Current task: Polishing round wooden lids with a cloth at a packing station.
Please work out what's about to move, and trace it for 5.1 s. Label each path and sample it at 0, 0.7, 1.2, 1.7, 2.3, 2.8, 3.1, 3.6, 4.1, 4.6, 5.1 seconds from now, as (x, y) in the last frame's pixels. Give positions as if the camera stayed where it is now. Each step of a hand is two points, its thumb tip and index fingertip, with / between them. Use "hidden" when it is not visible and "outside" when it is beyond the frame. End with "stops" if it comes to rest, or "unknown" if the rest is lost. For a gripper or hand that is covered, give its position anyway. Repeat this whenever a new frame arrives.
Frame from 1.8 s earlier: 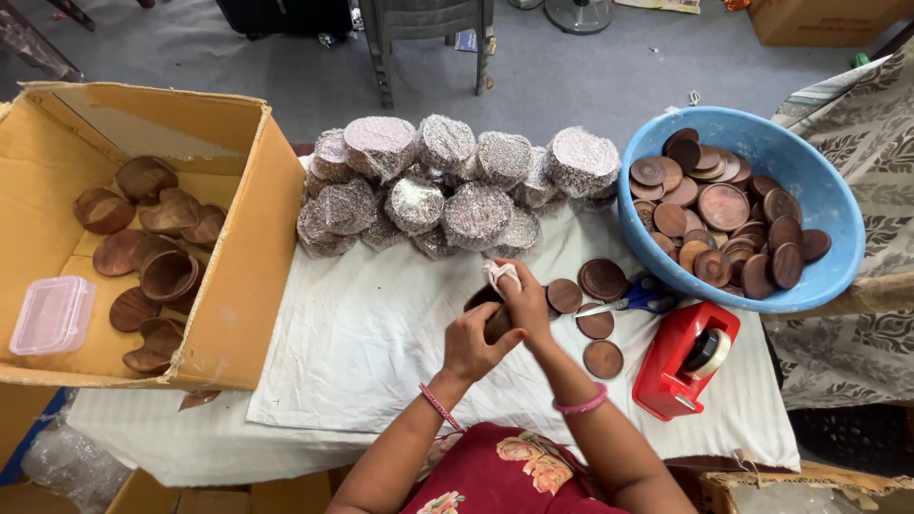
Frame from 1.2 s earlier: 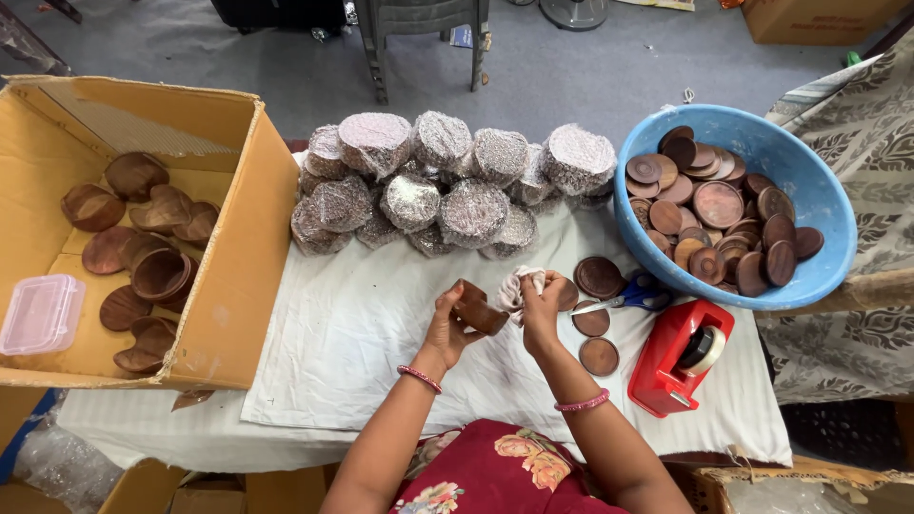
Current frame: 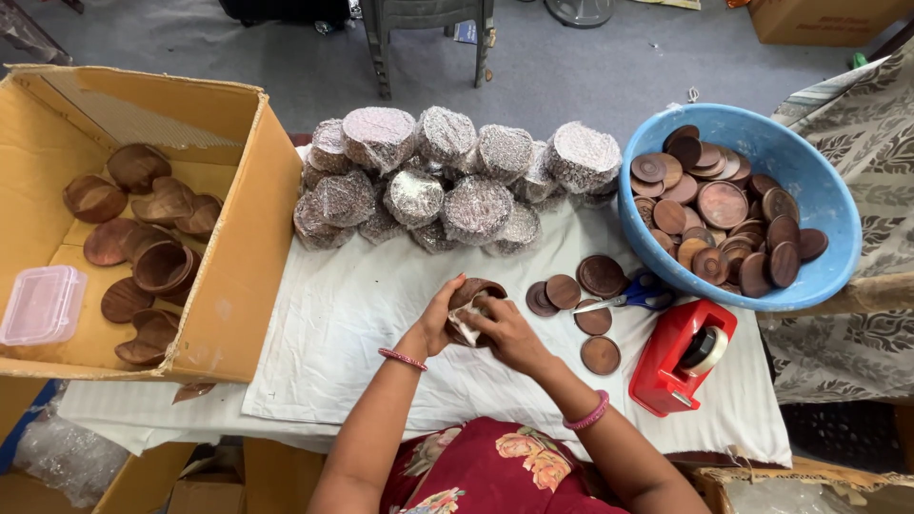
round wooden coaster holder: (474, 307) (482, 302) (478, 313) (487, 301) (478, 297) (472, 300) (481, 305) (476, 302) (474, 302) (452, 309) (469, 307)
small white polishing cloth: (467, 321) (482, 303) (476, 302) (481, 295) (467, 302) (462, 301) (455, 308) (482, 336) (477, 341) (476, 321) (456, 302)
left hand: (459, 276)/(488, 289) (465, 292)/(481, 263) (460, 296)/(465, 290) (495, 317)/(505, 269) (425, 306)/(430, 281) (487, 331)/(488, 305) (486, 332)/(487, 309) (488, 315)/(472, 272) (468, 294)/(463, 264) (437, 278)/(469, 286) (434, 285)/(470, 289)
right hand: (481, 330)/(466, 309) (486, 312)/(480, 298) (488, 325)/(478, 315) (465, 327)/(477, 311) (462, 324)/(467, 305) (455, 331)/(461, 312) (442, 336)/(466, 310) (478, 287)/(471, 291) (472, 295)/(462, 296) (470, 329)/(470, 311) (473, 326)/(462, 308)

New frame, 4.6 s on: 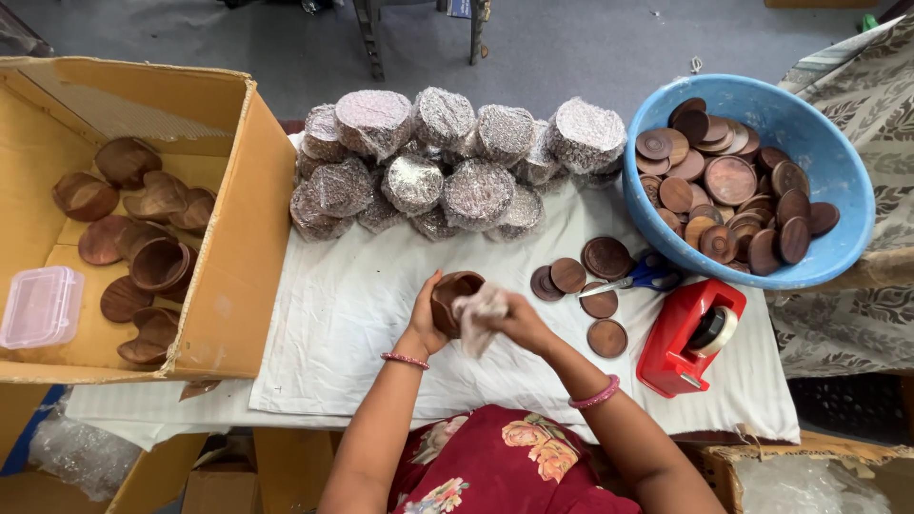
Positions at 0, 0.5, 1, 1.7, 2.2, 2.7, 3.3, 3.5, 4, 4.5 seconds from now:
round wooden coaster holder: (456, 301) (472, 299) (471, 302) (492, 290) (488, 288) (487, 294) (483, 293) (485, 296) (496, 287) (484, 301)
small white polishing cloth: (480, 314) (459, 295) hidden hidden (485, 279) (480, 286) (479, 287) (480, 296) (488, 297) (481, 302)
left hand: (439, 271)/(472, 277) (436, 278)/(473, 281) (464, 290)/(467, 275) (490, 270)/(483, 253) outside (593, 502)/outside (506, 511)/(563, 502) (485, 255)/(474, 206) (473, 293)/(469, 273) (456, 282)/(482, 266)
right hand: (475, 322)/(474, 303) (477, 319)/(465, 302) (473, 314)/(478, 311) (458, 319)/(464, 287) (462, 314)/(476, 287) (456, 316)/(473, 289) (460, 333)/(470, 302) (489, 320)/(480, 308) (483, 312)/(488, 297) (474, 330)/(477, 313)

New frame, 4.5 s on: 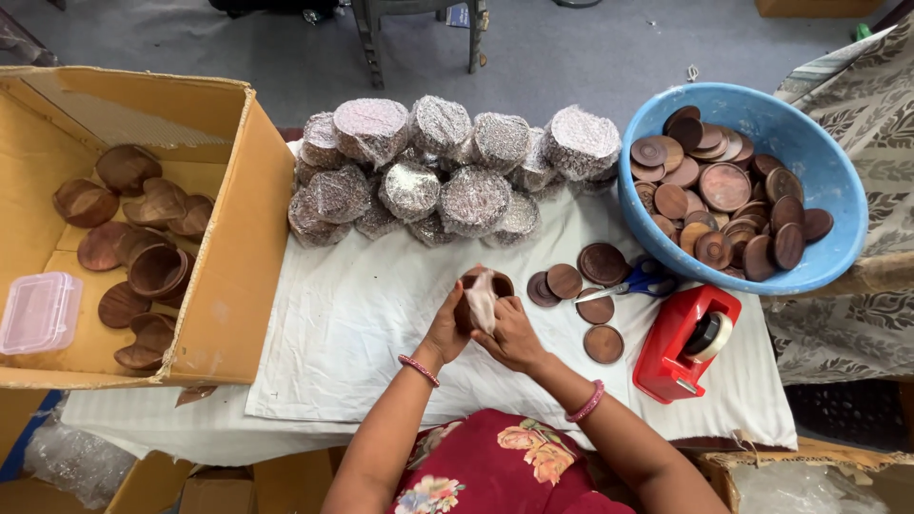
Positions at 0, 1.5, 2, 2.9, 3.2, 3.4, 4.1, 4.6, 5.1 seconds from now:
small white polishing cloth: (481, 301) (478, 286) (482, 287) (489, 290) hidden hidden hidden (495, 283) (510, 300)
left hand: (456, 280)/(483, 267) (459, 276)/(494, 287) (488, 301)/(477, 262) (464, 267)/(489, 250) (474, 276)/(475, 259) (495, 296)/(476, 255) (498, 295)/(484, 252) (469, 269)/(487, 254) (453, 278)/(468, 261)
right hand: (474, 330)/(477, 313) (464, 348)/(474, 301) (503, 292)/(488, 289) (464, 331)/(480, 295) (480, 307)/(487, 289) (513, 282)/(490, 280) (512, 289)/(495, 288) (480, 334)/(483, 297) (496, 298)/(494, 288)

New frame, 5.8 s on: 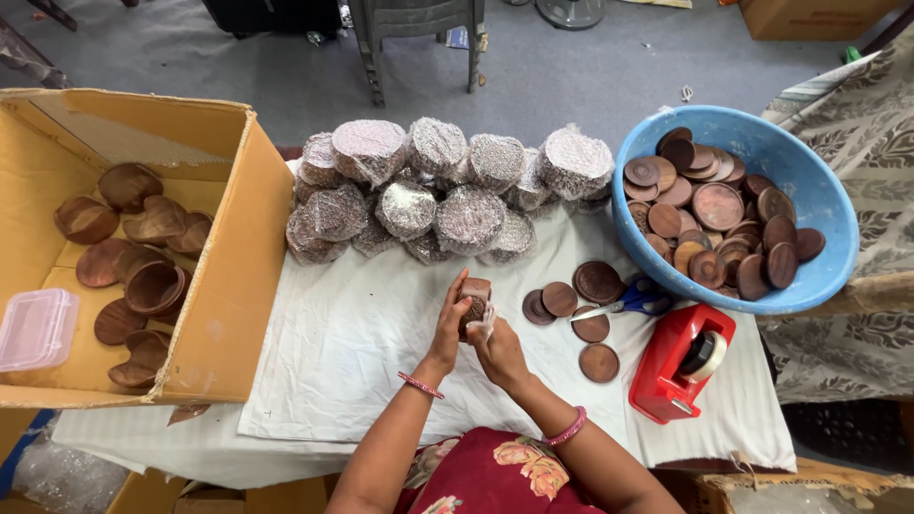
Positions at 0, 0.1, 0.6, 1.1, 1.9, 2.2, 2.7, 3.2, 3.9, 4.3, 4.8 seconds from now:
round wooden coaster holder: (473, 307) (474, 312) (470, 314) (468, 313) (466, 313) (467, 307) (475, 315) (474, 313) (479, 328) (477, 327) (488, 322)
small white polishing cloth: (484, 323) (491, 313) (486, 293) (479, 315) (470, 316) (484, 300) (469, 334) (491, 313) (472, 315) (473, 313) (508, 306)
left hand: (465, 301)/(469, 269) (466, 305)/(467, 273) (454, 298)/(476, 285) (454, 291)/(475, 283) (449, 286)/(485, 287) (454, 288)/(471, 272) (449, 289)/(485, 289) (470, 307)/(464, 272) (478, 369)/(473, 281) (490, 365)/(468, 285) (483, 345)/(490, 293)
right hand: (469, 331)/(473, 320) (491, 305)/(479, 314) (479, 315)/(485, 306) (453, 354)/(476, 321) (467, 356)/(464, 314) (458, 347)/(476, 310) (479, 334)/(471, 314) (488, 323)/(486, 303) (472, 347)/(468, 334) (482, 319)/(480, 303) (490, 330)/(490, 313)

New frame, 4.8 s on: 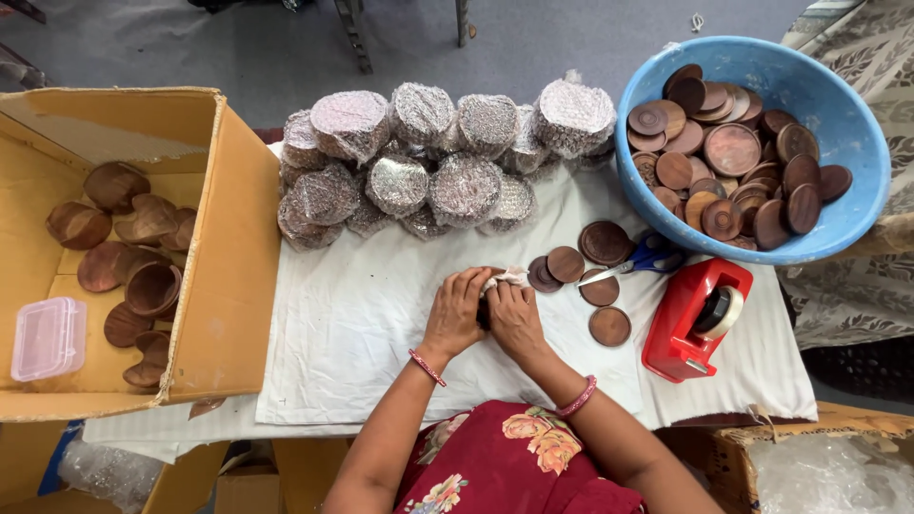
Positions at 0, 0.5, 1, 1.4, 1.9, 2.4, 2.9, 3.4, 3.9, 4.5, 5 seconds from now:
round wooden coaster holder: (487, 298) (481, 282) (472, 282) (466, 287) (466, 280) (474, 282) (470, 286) (474, 283) (466, 283) (476, 285) (480, 272)
small white polishing cloth: (507, 280) (520, 293) (505, 290) (463, 257) (479, 263) (438, 287) (480, 285) (449, 286) (470, 252) (483, 263) (496, 316)
left hand: (484, 321)/(486, 269) (488, 328)/(465, 263) (446, 271)/(463, 268) (442, 277)/(459, 272) (436, 273)/(451, 269) (431, 275)/(457, 268) (441, 273)/(457, 271) (440, 273)/(458, 268) (424, 266)/(461, 253) (462, 271)/(485, 280) (498, 299)/(490, 284)
right hand: (490, 306)/(489, 288) (524, 278)/(525, 275) (508, 296)/(505, 276) (458, 277)/(462, 245) (478, 282)/(476, 258) (449, 295)/(443, 273) (475, 307)/(467, 287) (460, 295)/(455, 279) (461, 278)/(460, 258) (479, 281)/(480, 259) (497, 290)/(477, 288)

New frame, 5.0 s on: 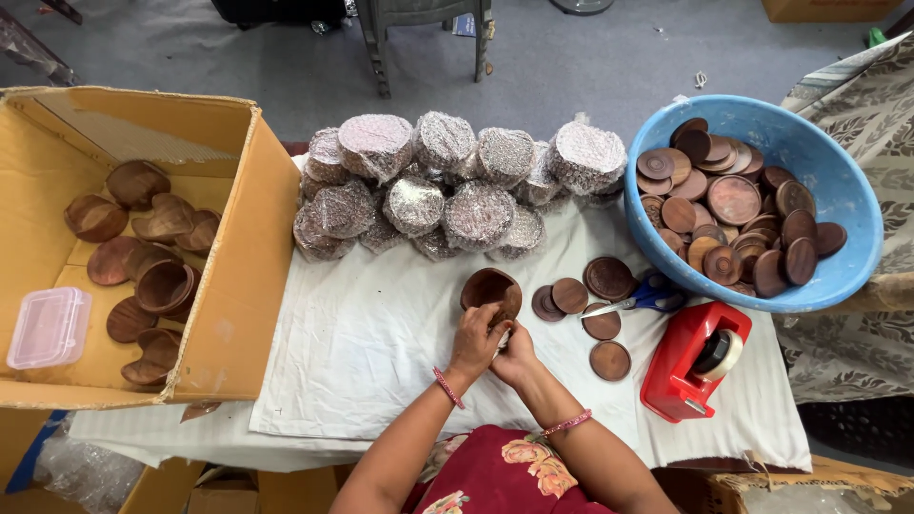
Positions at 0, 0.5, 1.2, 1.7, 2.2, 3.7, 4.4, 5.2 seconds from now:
round wooden coaster holder: (490, 294) (499, 319) (492, 314) (479, 316) (498, 305) (493, 318) (499, 312) (505, 313)
small white polishing cloth: (504, 338) (506, 321) (508, 296) (489, 306) (500, 310) (493, 318) (493, 335) (527, 302)
left hand: (508, 322)/(501, 306) (501, 324)/(494, 320) (501, 318)/(475, 277) (457, 288)/(493, 287) (476, 293)/(496, 273) (456, 278)/(511, 283) (484, 288)/(508, 272) (510, 303)/(495, 266)
right hand: (505, 313)/(486, 309) (511, 291)/(513, 302) (526, 282)/(514, 291) (469, 350)/(486, 316) (485, 328)/(500, 306) (481, 363)/(484, 326) (485, 339)/(489, 324) (523, 295)/(506, 298)

